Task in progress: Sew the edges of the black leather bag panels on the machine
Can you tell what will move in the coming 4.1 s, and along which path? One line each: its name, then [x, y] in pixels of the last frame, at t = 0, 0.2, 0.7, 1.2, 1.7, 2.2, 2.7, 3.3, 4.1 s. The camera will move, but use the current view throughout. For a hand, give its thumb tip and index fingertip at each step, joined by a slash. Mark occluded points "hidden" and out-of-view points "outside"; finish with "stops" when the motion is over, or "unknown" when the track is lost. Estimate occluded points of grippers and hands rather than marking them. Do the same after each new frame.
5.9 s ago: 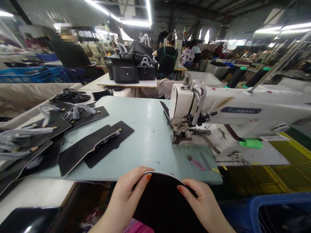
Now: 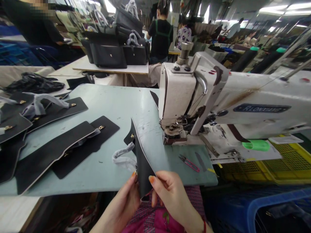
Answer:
black leather panel with wrapped handle: [141, 159] [145, 147] [153, 135] [155, 136] [153, 133] [153, 131] [151, 126] [148, 127] [148, 132]
left hand: [135, 174]/[148, 177] [144, 155]/[146, 157] [153, 133]/[152, 133] [155, 132]/[154, 134] [156, 137]/[156, 137] [156, 135]/[155, 136] [155, 132]/[155, 133] [155, 138]/[155, 142] [157, 142]/[155, 142]
right hand: [151, 175]/[153, 193] [156, 159]/[157, 175] [164, 140]/[161, 154] [165, 139]/[160, 150] [164, 141]/[161, 154] [164, 140]/[159, 153] [161, 137]/[152, 146] [162, 138]/[159, 150] [163, 139]/[162, 151]

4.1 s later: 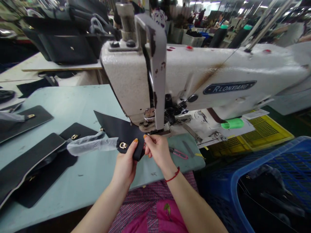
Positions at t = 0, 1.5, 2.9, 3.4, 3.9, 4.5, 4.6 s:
black leather panel with wrapped handle: [121, 133] [118, 140] [111, 146] [111, 146] [116, 148] [107, 153] [102, 156]
pink thread snips: [179, 153] [179, 153] [157, 155] [143, 149] [158, 148] [176, 146] [176, 146]
right hand: [145, 135]/[146, 148] [146, 136]/[152, 150] [155, 157]/[156, 160] [146, 151]/[148, 159] [159, 145]/[157, 148] [149, 145]/[153, 154] [149, 145]/[154, 155]

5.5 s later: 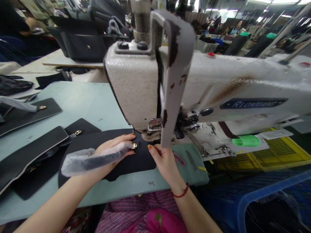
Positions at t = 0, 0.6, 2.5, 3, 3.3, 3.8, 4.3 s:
black leather panel with wrapped handle: [107, 154] [109, 160] [108, 157] [120, 148] [115, 151] [114, 149] [112, 152]
right hand: [150, 147]/[159, 159] [151, 158]/[151, 171] [149, 146]/[150, 161] [148, 141]/[149, 157] [148, 141]/[148, 156] [151, 145]/[150, 155] [151, 145]/[152, 155]

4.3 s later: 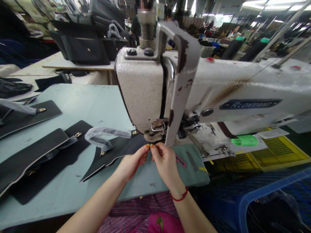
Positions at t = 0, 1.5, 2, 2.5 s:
black leather panel with wrapped handle: [114, 153] [118, 173] [117, 170] [138, 190]
left hand: [148, 146]/[145, 155] [144, 157]/[148, 165] unknown
right hand: [152, 146]/[153, 156] [155, 151]/[146, 150] [143, 144]/[138, 149] [148, 146]/[152, 159]

